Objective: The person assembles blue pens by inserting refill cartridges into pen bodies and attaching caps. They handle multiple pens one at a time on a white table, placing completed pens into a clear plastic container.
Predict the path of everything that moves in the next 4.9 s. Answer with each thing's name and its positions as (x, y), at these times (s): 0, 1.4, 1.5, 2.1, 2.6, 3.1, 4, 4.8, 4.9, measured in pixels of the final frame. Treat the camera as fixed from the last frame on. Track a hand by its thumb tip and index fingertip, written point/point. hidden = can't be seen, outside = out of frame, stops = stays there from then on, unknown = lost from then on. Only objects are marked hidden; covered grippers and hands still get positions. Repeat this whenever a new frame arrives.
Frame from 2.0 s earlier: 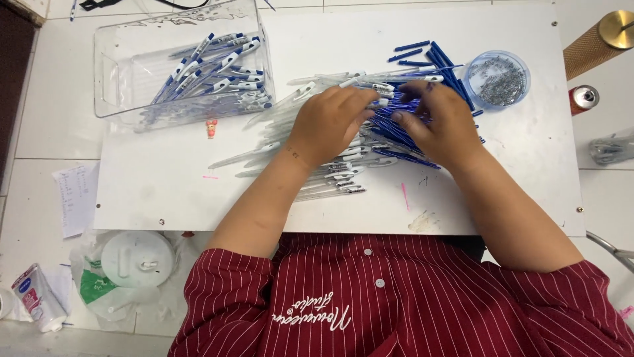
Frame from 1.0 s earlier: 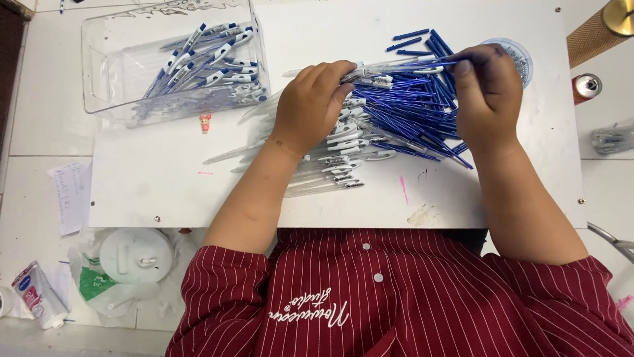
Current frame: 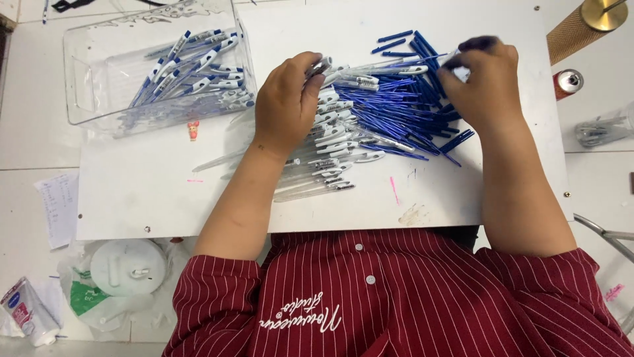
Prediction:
clear pen body with white clip: (319, 67) (360, 100) (364, 103) (370, 109) (364, 104) (367, 112) (369, 109) stops
left hand: (320, 77)/(318, 59) (359, 108)/(363, 87) (360, 111)/(365, 95) (361, 115)/(365, 101) (359, 112)/(362, 98) (362, 118)/(363, 107) (361, 114)/(363, 104) stops
right hand: (440, 71)/(441, 66) (389, 103)/(388, 92) (385, 106)/(384, 97) (394, 95)/(386, 103) (398, 97)/(392, 93) (395, 99)/(396, 116) (387, 104)/(387, 103) stops

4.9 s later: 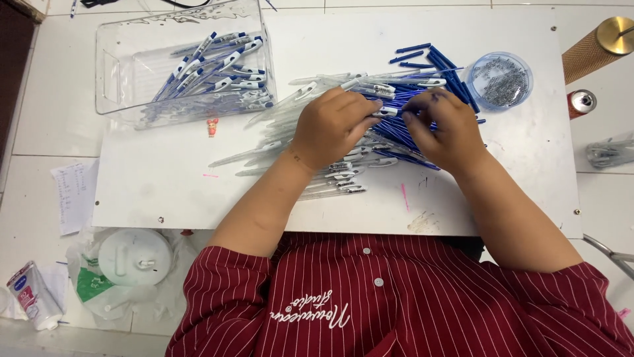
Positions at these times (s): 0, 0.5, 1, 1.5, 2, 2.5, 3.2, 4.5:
clear pen body with white clip: (382, 112) (324, 62) (289, 42) hidden hidden hidden hidden hidden
clear pen body with white clip: hidden hidden hidden hidden (325, 94) (338, 79) (377, 106) (366, 91)
dark blue pen cap: (399, 112) (342, 58) hidden hidden hidden hidden hidden hidden
left hand: (378, 117)/(379, 108) (320, 62)/(318, 54) (288, 58)/(293, 41) (331, 97)/(328, 95) (332, 97)/(324, 92) (334, 87)/(331, 78) (370, 114)/(378, 103) (360, 98)/(363, 86)
right hand: (407, 111)/(406, 106) (445, 80)/(451, 61) (475, 65)/(471, 57) (488, 67)/(487, 61) (477, 76)/(486, 64) (513, 64)/(510, 61) (423, 102)/(414, 101) (413, 109)/(411, 103)

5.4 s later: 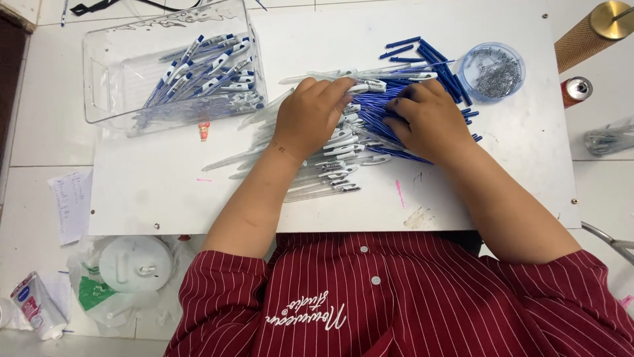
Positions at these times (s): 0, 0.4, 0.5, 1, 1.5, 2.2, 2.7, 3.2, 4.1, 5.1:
clear pen body with white clip: (355, 87) (351, 85) (349, 82) (344, 78) (350, 84) (328, 60) (349, 75) (367, 92) (375, 103) (383, 112)
thin blue ink refill: hidden hidden hidden (406, 71) (414, 69) (344, 47) (365, 69) hidden hidden hidden
dark blue pen cap: hidden hidden hidden hidden hidden hidden (441, 76) (404, 89) (397, 102) (401, 110)
left hand: (350, 96)/(351, 85) (347, 93)/(349, 81) (344, 92)/(348, 79) (336, 90)/(345, 73) (340, 94)/(350, 79) (316, 79)/(324, 52) (333, 92)/(345, 70) (344, 105)/(361, 83) (354, 115)/(371, 93) (367, 118)/(379, 105)
right hand: (392, 119)/(390, 106) (395, 103)/(394, 94) (394, 108)/(393, 97) (433, 74)/(431, 70) (456, 65)/(449, 66) (441, 94)/(440, 97) (434, 92)/(444, 85) (414, 90)/(415, 84) (395, 101)/(401, 101) (407, 100)/(409, 124)

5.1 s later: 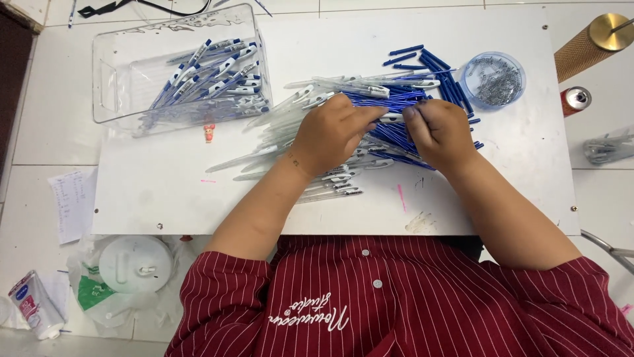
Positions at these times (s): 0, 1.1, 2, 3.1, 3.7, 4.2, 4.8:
clear pen body with white clip: hidden hidden (321, 99) (347, 86) (371, 112) (364, 103) (355, 97)
left hand: (371, 124)/(383, 111) (214, 63)/(226, 35) (316, 100)/(317, 98) (342, 95)/(346, 85) (368, 118)/(372, 103) (363, 111)/(364, 98) (351, 105)/(354, 95)
right hand: (410, 107)/(412, 130) (468, 62)/(458, 62) (475, 72)/(482, 60) (461, 69)/(461, 62) (393, 118)/(391, 110) (396, 112)/(397, 97) (398, 115)/(392, 103)

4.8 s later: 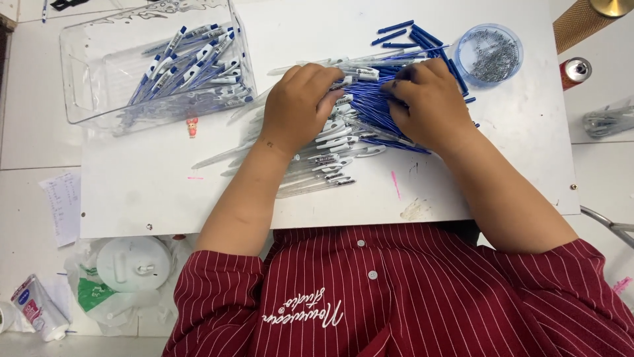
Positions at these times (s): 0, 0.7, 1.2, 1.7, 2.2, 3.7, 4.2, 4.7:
clear pen body with white clip: (342, 81) (348, 86) (355, 92) (365, 101) (344, 67) (359, 86) (365, 100) (361, 96)
dark blue pen cap: hidden hidden hidden hidden hidden (393, 84) (384, 98) (384, 93)
left hand: (339, 91)/(341, 79) (345, 95)/(349, 83) (354, 100)/(356, 85) (356, 108)/(363, 103) (341, 84)/(342, 63) (349, 97)/(358, 74) (357, 107)/(368, 85) (358, 107)/(361, 77)
right hand: (390, 98)/(383, 86) (388, 90)/(387, 84) (390, 91)/(386, 92) (380, 103)/(376, 100) (437, 61)/(441, 44) (401, 88)/(398, 84) (390, 97)/(386, 98) (393, 96)/(390, 89)

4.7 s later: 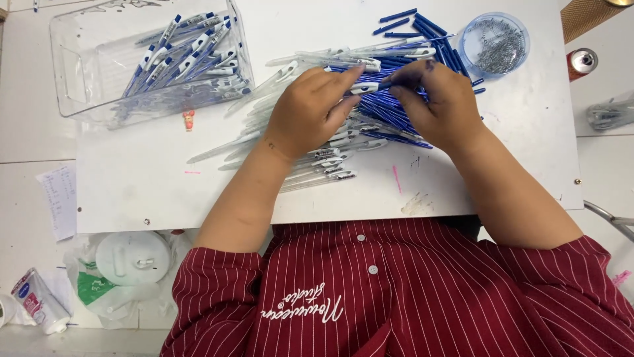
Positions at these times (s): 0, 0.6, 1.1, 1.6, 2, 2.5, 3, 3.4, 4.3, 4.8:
clear pen body with white clip: (362, 88) (372, 93) (375, 89) (372, 82) (372, 89) (367, 77) (371, 86) (361, 72) hidden hidden
dark blue pen cap: (385, 85) (390, 90) (393, 86) (407, 77) (406, 73) (404, 69) (403, 67) (403, 65) hidden hidden
left hand: (358, 100)/(361, 68) (360, 106)/(371, 85) (363, 102)/(373, 74) (361, 91)/(348, 87) (363, 97)/(350, 98) (358, 89)/(346, 88) (362, 95)/(348, 99) (349, 83)/(346, 72) (271, 75)/(276, 81) (258, 84)/(272, 78)
right hand: (394, 88)/(391, 80) (394, 85)/(393, 90) (399, 76)/(401, 98) (414, 67)/(409, 88) (416, 65)/(413, 103) (412, 60)/(406, 74) (413, 63)/(419, 91) (428, 54)/(416, 59) (496, 20)/(497, 22) (481, 28)/(495, 24)

